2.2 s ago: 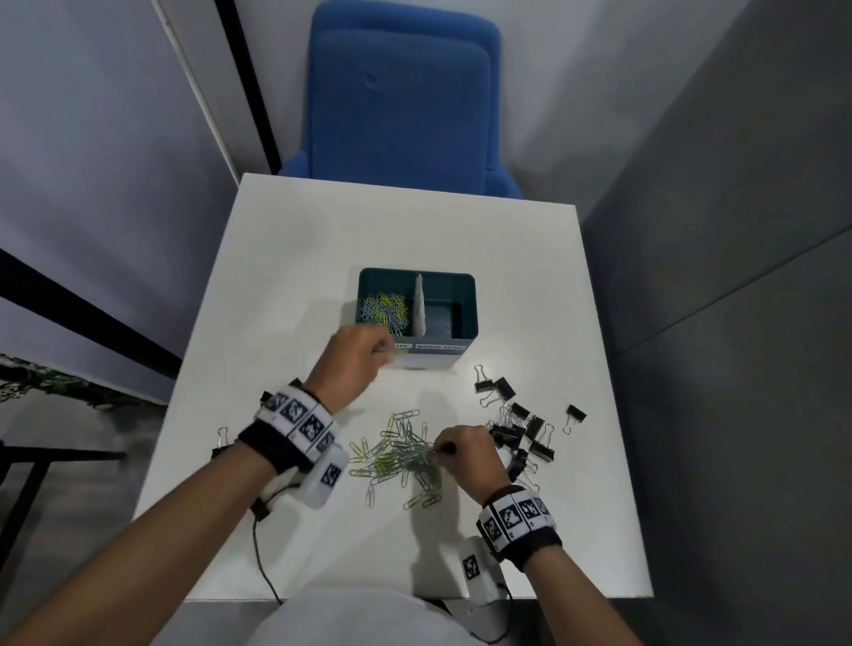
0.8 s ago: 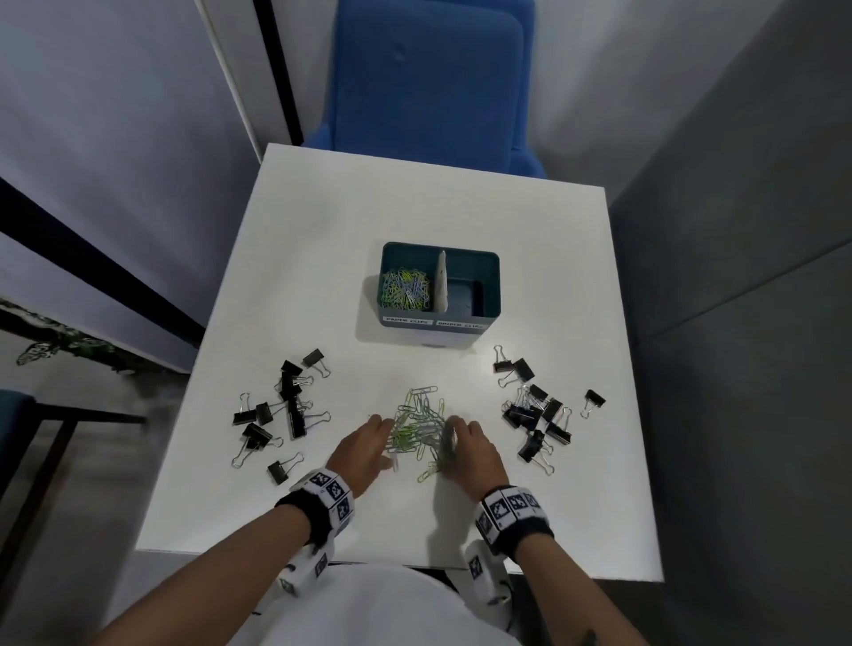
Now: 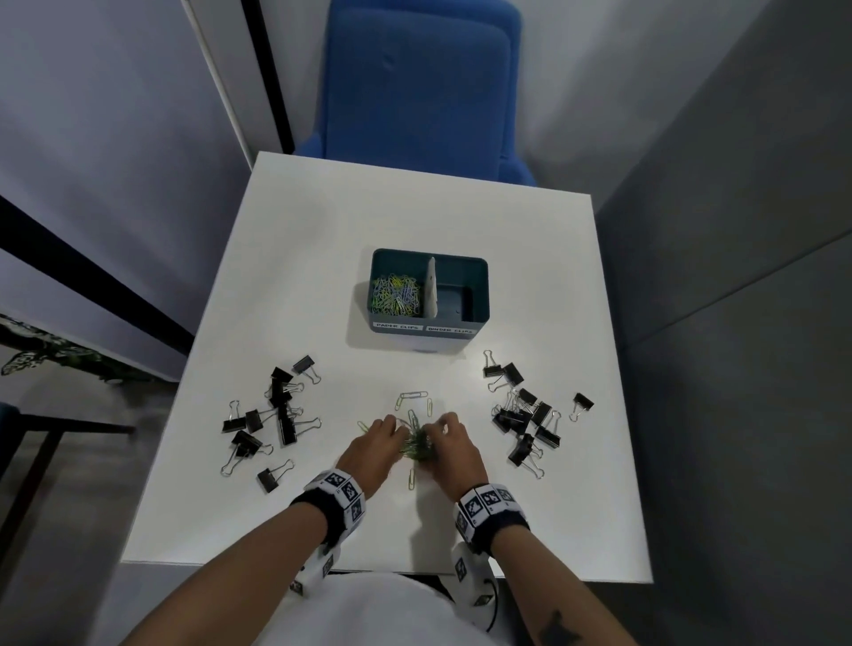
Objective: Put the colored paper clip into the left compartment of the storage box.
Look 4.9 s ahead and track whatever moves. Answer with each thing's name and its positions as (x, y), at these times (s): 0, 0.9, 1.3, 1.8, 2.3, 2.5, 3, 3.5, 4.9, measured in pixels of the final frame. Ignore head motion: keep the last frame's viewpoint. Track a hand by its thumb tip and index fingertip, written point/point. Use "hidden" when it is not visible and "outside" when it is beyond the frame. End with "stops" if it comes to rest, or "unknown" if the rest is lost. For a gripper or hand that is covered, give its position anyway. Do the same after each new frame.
pile of colored paper clips: (417, 442) (413, 439) (413, 439) (413, 439) (397, 444) (408, 443) (402, 444) (403, 445) (411, 449)
left hand: (391, 467)/(399, 444) (406, 319)/(411, 309) (387, 304)/(389, 302) (398, 427)/(406, 392) (361, 472)/(369, 431) (365, 468)/(373, 433) (382, 467)/(381, 445) (392, 475)/(394, 424) (371, 373)/(382, 369)
right hand: (431, 463)/(426, 440) (455, 435)/(439, 439) (440, 324)/(429, 322) (434, 381)/(430, 362) (423, 473)/(415, 427) (447, 484)/(449, 443) (426, 466)/(426, 436) (414, 459)/(408, 418) (411, 290)/(414, 275)

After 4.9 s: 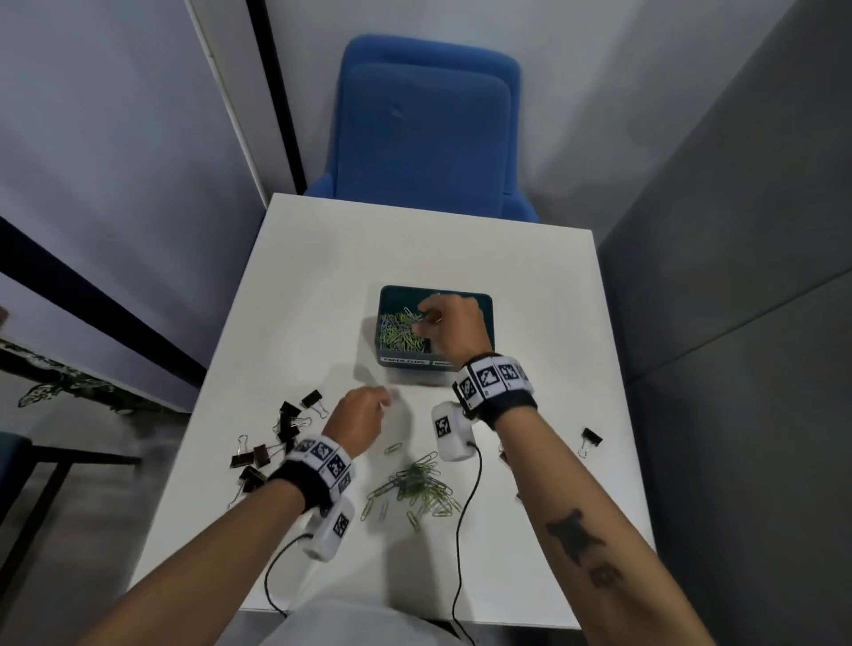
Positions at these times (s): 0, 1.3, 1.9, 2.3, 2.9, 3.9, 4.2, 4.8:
left hand: (377, 409)/(388, 404) (382, 505)/(386, 488) (384, 500)/(398, 480) (395, 523)/(405, 475) (385, 462)/(388, 465) (380, 473)/(369, 446) (394, 518)/(389, 473) (396, 537)/(383, 465)
right hand: (417, 328)/(419, 313) (431, 509)/(421, 483) (415, 508)/(416, 470) (413, 517)/(413, 479) (437, 489)/(436, 488) (443, 372)/(453, 358) (449, 483)/(455, 468) (430, 534)/(435, 472)

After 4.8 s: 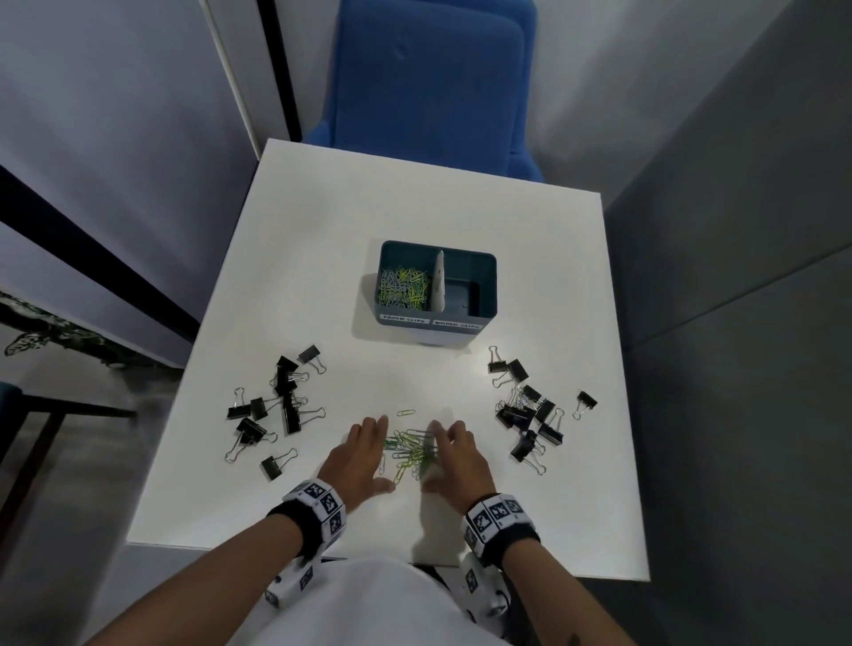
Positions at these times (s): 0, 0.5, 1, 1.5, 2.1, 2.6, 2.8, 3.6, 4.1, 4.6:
left hand: (393, 489)/(382, 421) (363, 480)/(388, 453) (398, 381)/(400, 388) (396, 294)/(397, 291) (359, 462)/(361, 442) (392, 455)/(387, 449) (393, 469)/(387, 423) (395, 445)/(391, 445) (405, 352)/(406, 354) (401, 325)/(406, 328)
right hand: (426, 487)/(433, 429) (427, 454)/(431, 449) (441, 449)/(443, 451) (440, 367)/(441, 373) (442, 385)/(443, 371) (420, 449)/(422, 439) (427, 468)/(434, 422) (439, 441)/(433, 444) (457, 443)/(450, 438) (439, 302)/(436, 298)

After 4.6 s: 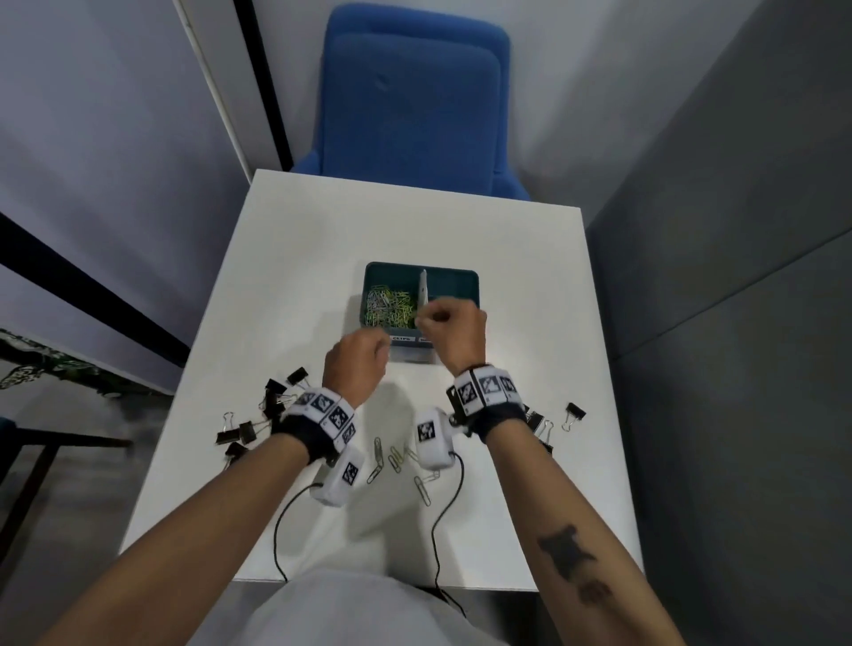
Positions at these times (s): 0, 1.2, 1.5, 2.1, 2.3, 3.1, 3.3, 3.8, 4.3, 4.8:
small bunch of paper clips: hidden hidden hidden (378, 453) (377, 405) hidden hidden hidden hidden hidden
small bunch of paper clips: hidden hidden hidden (422, 457) (423, 458) (407, 310) hidden hidden hidden hidden
colored paper clip: hidden hidden hidden hidden hidden (429, 465) (429, 465) (441, 478) (424, 472) (427, 467)
left hand: (384, 344)/(389, 346) (384, 486)/(391, 440) (379, 491)/(392, 473) (372, 456)/(372, 460) (371, 411)/(373, 414) (382, 388)/(392, 387) (398, 432)/(404, 416) (391, 505)/(416, 483) (384, 494)/(393, 490) (403, 303)/(406, 308)
right hand: (420, 320)/(416, 316) (418, 501)/(424, 462) (417, 479)/(417, 478) (430, 468)/(431, 472) (432, 470)/(431, 472) (407, 306)/(416, 304) (425, 345)/(428, 348) (452, 488)/(448, 479) (442, 476)/(439, 479) (440, 474)/(437, 479)

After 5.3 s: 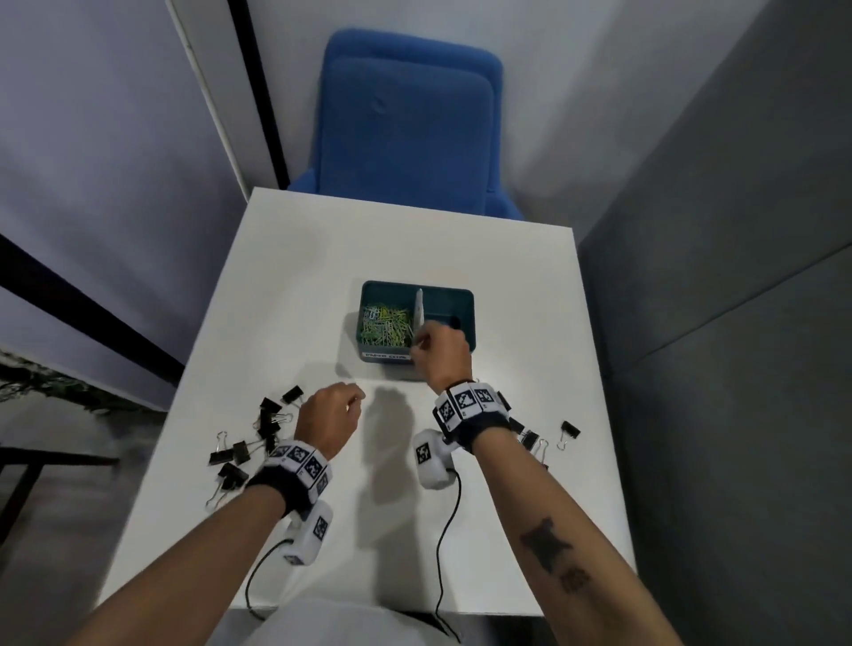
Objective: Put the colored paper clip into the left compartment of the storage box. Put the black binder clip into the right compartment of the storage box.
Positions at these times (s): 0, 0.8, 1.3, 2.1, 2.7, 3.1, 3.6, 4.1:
black binder clip: (293, 394) (293, 394) (293, 394) (293, 394) (343, 367) hidden hidden hidden
bunch of black binder clips: (250, 442) (248, 431) (339, 438) (355, 447) (372, 447) (381, 443) (366, 450) (372, 444)
bunch of black binder clips: (527, 440) (507, 452) (431, 453) (401, 474) (415, 472) (416, 470) (418, 466) (407, 464)
black binder clip: (499, 403) (499, 403) (421, 406) (388, 434) (407, 429) stops
left hand: (355, 402)/(364, 400) (317, 428)/(277, 390) (384, 460)/(374, 417) (299, 499)/(328, 443) (357, 405)/(344, 365) (383, 456)/(393, 413) (287, 538)/(285, 462) (363, 502)/(363, 444)
right hand: (417, 348)/(415, 343) (507, 426)/(548, 406) (418, 445)/(432, 415) (390, 455)/(396, 425) (481, 482)/(512, 486) (417, 452)/(441, 433) (427, 472)/(456, 426) (404, 491)/(426, 433)

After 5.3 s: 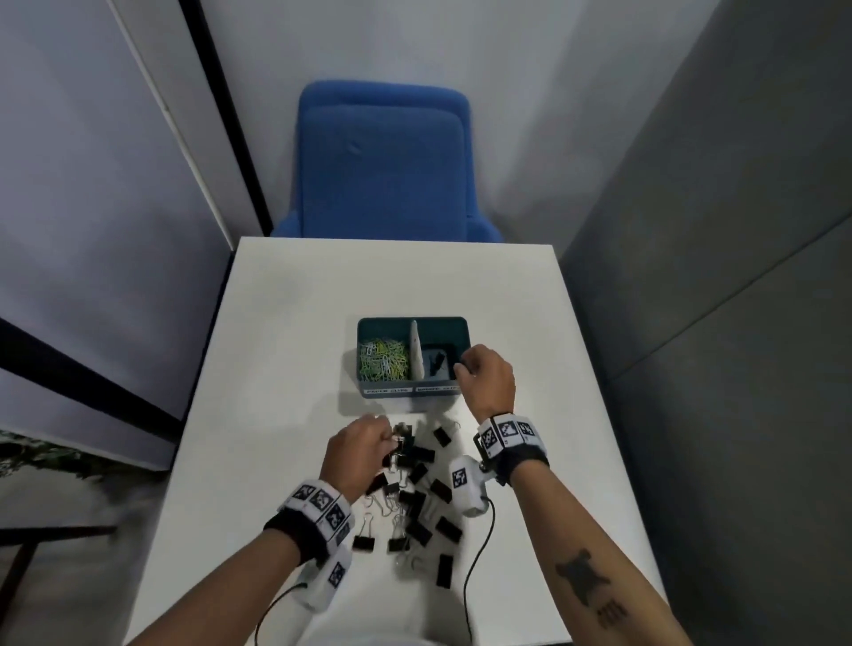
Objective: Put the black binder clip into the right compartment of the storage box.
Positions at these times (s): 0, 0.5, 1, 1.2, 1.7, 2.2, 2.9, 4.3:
bunch of black binder clips: (415, 499) (415, 499) (416, 477) (417, 476) (432, 495) (432, 495) (432, 495) (430, 508)
left hand: (393, 439)/(385, 446) (427, 405)/(424, 399) (391, 492)/(404, 441) (392, 490)/(405, 452) (427, 455)/(430, 424) (429, 380)/(433, 379) (417, 500)/(427, 446) (453, 359)/(452, 336)
right hand: (460, 367)/(462, 362) (437, 480)/(439, 428) (424, 503)/(422, 454) (432, 489)/(432, 453) (470, 464)/(463, 451) (470, 385)/(462, 365) (463, 506)/(448, 453) (471, 423)/(474, 398)

